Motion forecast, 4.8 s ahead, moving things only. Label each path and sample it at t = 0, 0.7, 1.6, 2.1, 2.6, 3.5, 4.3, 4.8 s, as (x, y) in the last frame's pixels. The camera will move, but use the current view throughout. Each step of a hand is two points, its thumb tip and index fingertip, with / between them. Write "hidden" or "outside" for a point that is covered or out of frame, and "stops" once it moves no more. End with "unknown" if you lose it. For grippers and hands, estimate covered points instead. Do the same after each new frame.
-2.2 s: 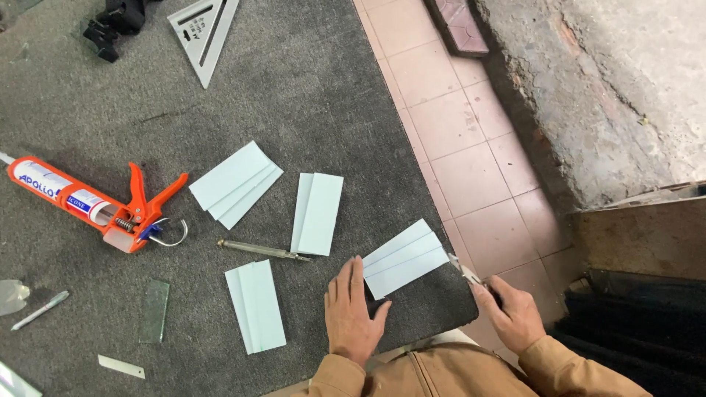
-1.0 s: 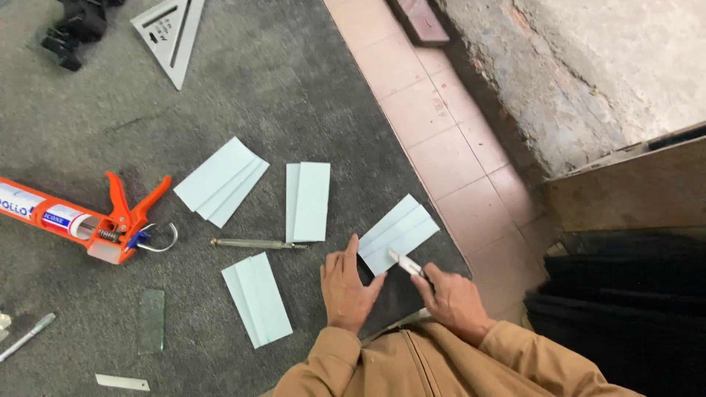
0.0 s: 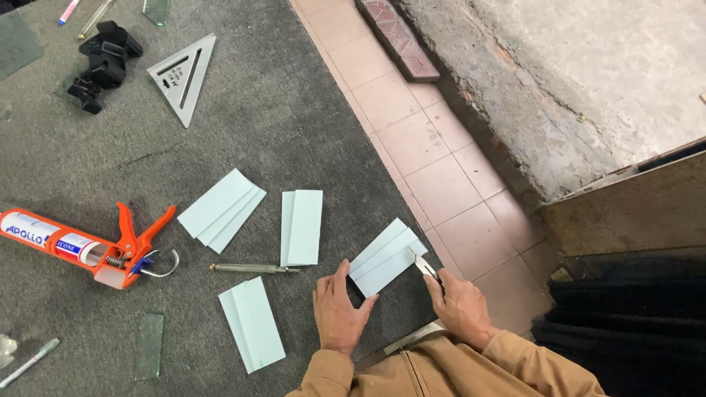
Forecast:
silver utility knife: (428, 270) (398, 302) (464, 277) (480, 277) (473, 283) (410, 293) (408, 252) (404, 224)
pale glass strip stack with blue line: (387, 258) (394, 256) (402, 254) (385, 244) (353, 233) (348, 241) (350, 236) (356, 235)
metal pen-style glass cutter: (254, 268) (254, 268) (254, 268) (254, 268) (254, 268) (199, 282) (187, 321) (187, 321)
left hand: (373, 299)/(346, 263) (382, 306)/(351, 264) (405, 287)/(373, 248) (393, 271)/(361, 254) (370, 255)/(331, 237) (204, 288)/(197, 284) (360, 267)/(321, 237) (370, 266)/(338, 258)
right hand: (429, 280)/(441, 287) (408, 315)/(424, 312) (472, 287)/(476, 297) (487, 291)/(489, 305) (482, 295)/(486, 308) (406, 311)/(418, 321) (400, 269)/(405, 271) (397, 239)/(397, 246)

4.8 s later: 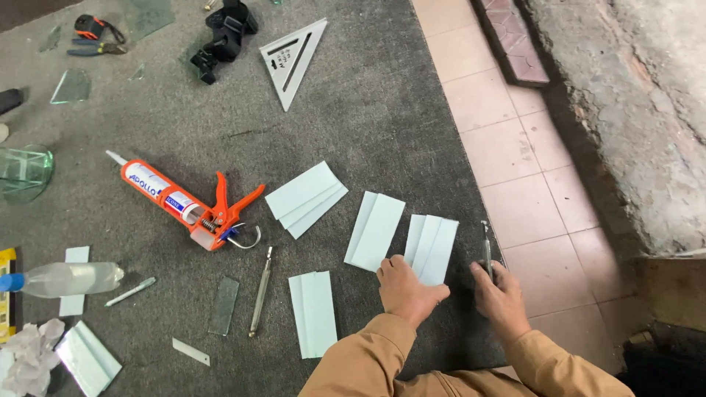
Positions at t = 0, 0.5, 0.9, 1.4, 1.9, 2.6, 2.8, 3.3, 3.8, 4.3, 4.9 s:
silver utility knife: (488, 254) (430, 211) (411, 205) (418, 201) (416, 198) (409, 195) (408, 197) (422, 215) (440, 220) (444, 221) (437, 218)
pale glass strip stack with blue line: (429, 250) (399, 243) (378, 229) (372, 233) (371, 230) (366, 225) (363, 226) (374, 238) (388, 239) (393, 248) (386, 242)
left hand: (439, 288)/(407, 270) (405, 284)/(370, 254) (373, 268)/(347, 233) (362, 277)/(327, 228) (361, 275)/(333, 243) (343, 272)/(326, 230) (344, 268)/(326, 229) (351, 275)/(333, 229) (358, 278)/(340, 223) (371, 290)/(334, 242) (361, 282)/(326, 234)
right hand: (476, 268)/(474, 275) (416, 228)/(425, 241) (405, 218)/(405, 227) (410, 214)/(404, 216) (409, 213)/(404, 213) (403, 210)/(398, 211) (402, 212)/(397, 213) (418, 231)/(413, 233) (434, 237)/(429, 239) (438, 237)/(434, 239) (432, 234)/(427, 235)

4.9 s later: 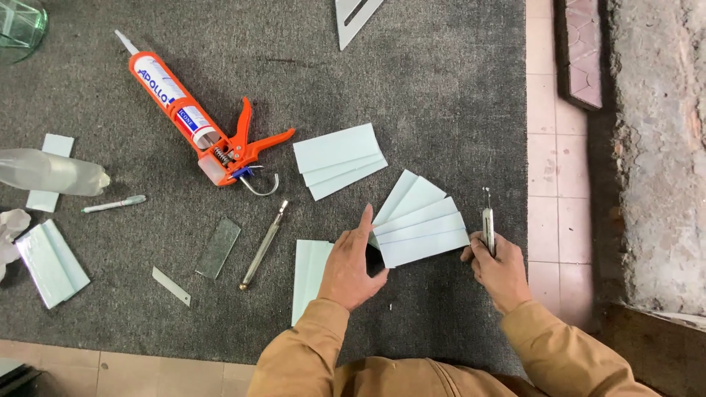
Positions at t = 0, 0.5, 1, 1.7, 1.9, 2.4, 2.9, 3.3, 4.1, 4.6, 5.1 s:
silver utility knife: (489, 226) (487, 224) (491, 222) (491, 220) (490, 221) (482, 215) (475, 208) (471, 199) (466, 192) (465, 204) (476, 226)
pale glass strip stack with blue line: (420, 233) (421, 227) (422, 229) (422, 231) (421, 229) (414, 219) (410, 213) (406, 208) (403, 205) (403, 215) (412, 229)
left hand: (386, 268)/(366, 208) (383, 259)/(372, 195) (386, 265)/(371, 203) (388, 269)/(369, 208) (386, 266)/(370, 204) (376, 254)/(364, 190) (374, 249)/(361, 185) (372, 244)/(357, 181) (371, 245)/(354, 186) (370, 252)/(354, 192) (377, 264)/(363, 203)
right hand: (477, 241)/(470, 240) (477, 240)/(469, 241) (477, 237)/(471, 237) (478, 235)/(472, 235) (477, 236)/(471, 238) (469, 229)/(463, 232) (463, 222)/(457, 226) (460, 212)/(452, 216) (456, 206)/(448, 213) (455, 218)/(450, 224) (466, 240)/(460, 246)

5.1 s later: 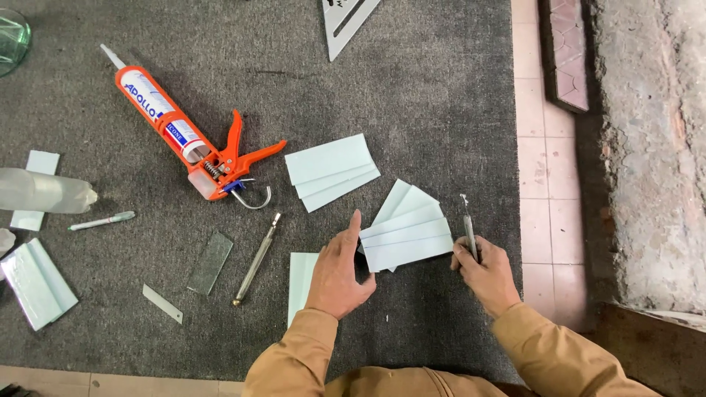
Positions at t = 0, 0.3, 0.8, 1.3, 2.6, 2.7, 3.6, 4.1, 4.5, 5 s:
silver utility knife: (469, 233) (476, 230) (478, 230) (481, 228) (478, 227) (478, 228) (481, 218) (484, 215) (494, 207) (484, 193)
pale glass strip stack with blue line: (406, 237) (411, 237) (411, 237) (413, 237) (411, 244) (411, 244) (415, 240) (418, 243) (430, 246) (428, 244)
left hand: (371, 273)/(356, 212) (376, 274)/(361, 213) (376, 273)/(359, 210) (377, 274)/(360, 212) (382, 287)/(352, 234) (381, 287)/(351, 234) (393, 292)/(378, 272) (401, 293)/(385, 275) (419, 302)/(408, 289) (421, 304)/(413, 290)
right hand: (459, 247)/(454, 253) (465, 244)/(459, 248) (466, 245)/(461, 248) (467, 243)/(464, 245) (464, 247)/(463, 242) (464, 247)/(463, 242) (468, 236)/(465, 233) (472, 234)/(469, 230) (481, 227)/(478, 223) (471, 215)/(469, 214)

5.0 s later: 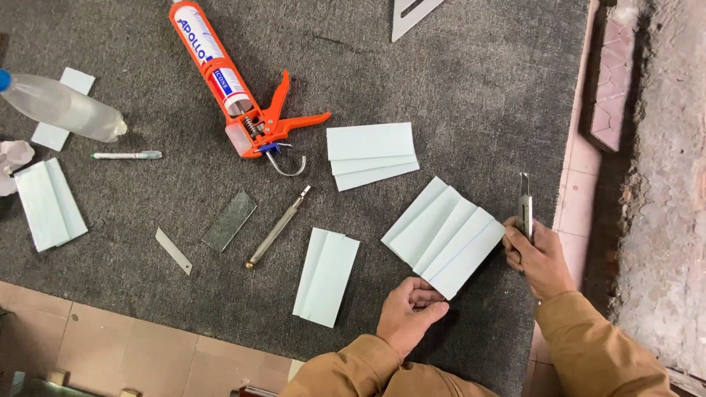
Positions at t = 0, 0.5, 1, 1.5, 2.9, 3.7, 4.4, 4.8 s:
silver utility knife: (526, 212) (526, 212) (510, 251) (511, 247) (514, 240) (504, 228) (500, 231) (498, 234)
pale glass strip stack with blue line: (459, 251) (457, 250) (443, 247) (443, 248) (444, 243) (433, 238) stops
left hand: (442, 308)/(435, 293) (438, 304)/(432, 287) (420, 288)/(400, 258) (421, 292)/(405, 263) (427, 297)/(406, 262) (417, 297)/(399, 263) (415, 284)/(396, 250) (410, 275)/(385, 245)
right hand: (508, 231)/(505, 230) (508, 230)/(505, 229) (493, 269)/(490, 266) (493, 266)/(492, 262) (498, 258)/(496, 253) (487, 247)/(485, 242) (485, 248)/(484, 245) (484, 254)/(482, 250)

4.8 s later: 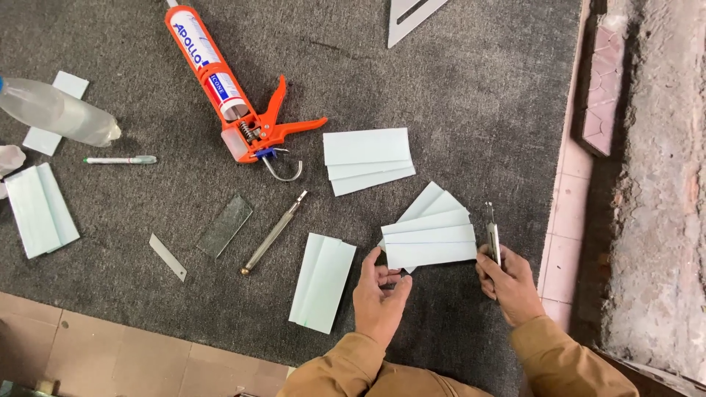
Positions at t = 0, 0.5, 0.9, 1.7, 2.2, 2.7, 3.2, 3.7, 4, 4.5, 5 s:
silver utility knife: (493, 239) (489, 243) (491, 242) (489, 241) (490, 241) (490, 239) (488, 241) (489, 240) (489, 241) (531, 272) (467, 324)
left hand: (407, 281)/(381, 250) (405, 278)/(383, 248) (405, 279)/(388, 250) (399, 270)/(387, 251) (393, 269)/(390, 250) (392, 270)/(384, 250) (394, 270)/(386, 246) (393, 270)/(388, 246) (394, 269)/(388, 246) (343, 310)/(328, 282) (345, 306)/(306, 272)
right hand: (480, 259)/(478, 255) (477, 263)/(475, 259) (478, 262)/(477, 257) (476, 261)/(475, 256) (477, 261)/(477, 255) (476, 258)/(474, 252) (474, 261)/(473, 255) (474, 258)/(474, 253) (476, 260)/(474, 255) (518, 282)/(506, 278) (458, 350)/(478, 332)

